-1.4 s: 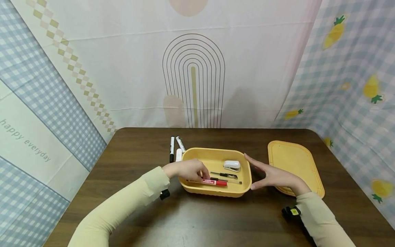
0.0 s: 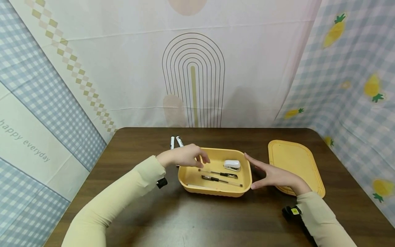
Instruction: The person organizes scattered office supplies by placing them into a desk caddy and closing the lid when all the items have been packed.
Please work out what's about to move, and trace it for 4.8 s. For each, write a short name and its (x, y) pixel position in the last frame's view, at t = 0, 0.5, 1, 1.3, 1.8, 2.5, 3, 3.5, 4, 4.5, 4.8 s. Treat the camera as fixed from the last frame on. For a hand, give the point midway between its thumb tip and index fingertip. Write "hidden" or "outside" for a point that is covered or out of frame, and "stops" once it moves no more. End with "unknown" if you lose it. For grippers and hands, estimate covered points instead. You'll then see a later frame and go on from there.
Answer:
left hand: (207, 164) (206, 154) (194, 136) (185, 124) (176, 124) (173, 130) (173, 136) (174, 140) (175, 142) stops

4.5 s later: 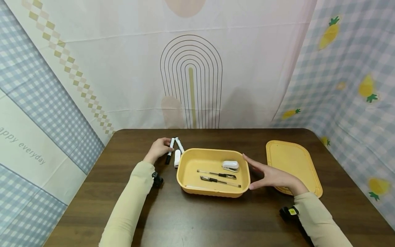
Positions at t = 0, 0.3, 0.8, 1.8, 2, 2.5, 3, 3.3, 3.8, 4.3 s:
white marker with black cap: (170, 151) (170, 151) (170, 151) (169, 150) (167, 150) (162, 147) (156, 139) (153, 133) (146, 121) (145, 118)
left hand: (174, 145) (174, 146) (173, 146) (173, 145) (171, 145) (165, 140) (159, 132) (156, 127) (148, 115) (148, 111)

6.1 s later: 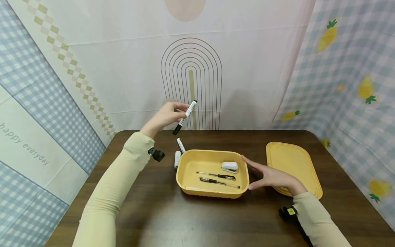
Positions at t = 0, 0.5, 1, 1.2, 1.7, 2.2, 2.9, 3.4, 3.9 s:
white marker with black cap: (185, 117) (196, 121) (203, 126) (205, 128) (206, 136) (207, 143) (207, 154) (207, 159) (207, 163)
left hand: (190, 112) (201, 116) (209, 122) (211, 125) (213, 132) (215, 140) (214, 151) (214, 157) (214, 160)

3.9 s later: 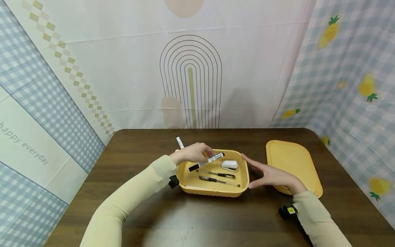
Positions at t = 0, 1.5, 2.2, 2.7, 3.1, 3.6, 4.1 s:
white marker with black cap: (207, 162) (209, 173) stops
left hand: (213, 159) (214, 164) (213, 156) (210, 139) (205, 124) (200, 121) (187, 115)

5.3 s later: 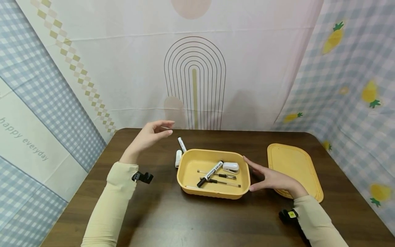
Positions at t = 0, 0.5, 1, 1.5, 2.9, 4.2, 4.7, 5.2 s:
small white stapler: (178, 159) (178, 159) (178, 159) (178, 159) (178, 159) (175, 159) (171, 150) (165, 132)
left hand: (175, 128) (175, 138) (178, 145) (178, 148) (183, 155) (179, 156) (173, 147) (167, 127)

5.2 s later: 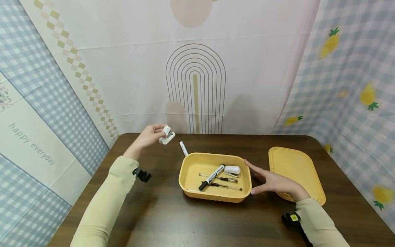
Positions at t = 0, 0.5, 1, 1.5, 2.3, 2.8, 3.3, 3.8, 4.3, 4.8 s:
white marker with black cap: (212, 178) (212, 178) (212, 178) (212, 178) (212, 178) (212, 178) (212, 178) (212, 178) (209, 177) (210, 167)
small white stapler: (167, 135) (168, 127) (182, 122) (196, 119) (221, 137) (228, 153) (233, 166) (232, 173) (232, 185) (232, 185)
left hand: (168, 131) (169, 122) (183, 118) (198, 115) (225, 133) (233, 149) (239, 163) (238, 171) (239, 169) (237, 164)

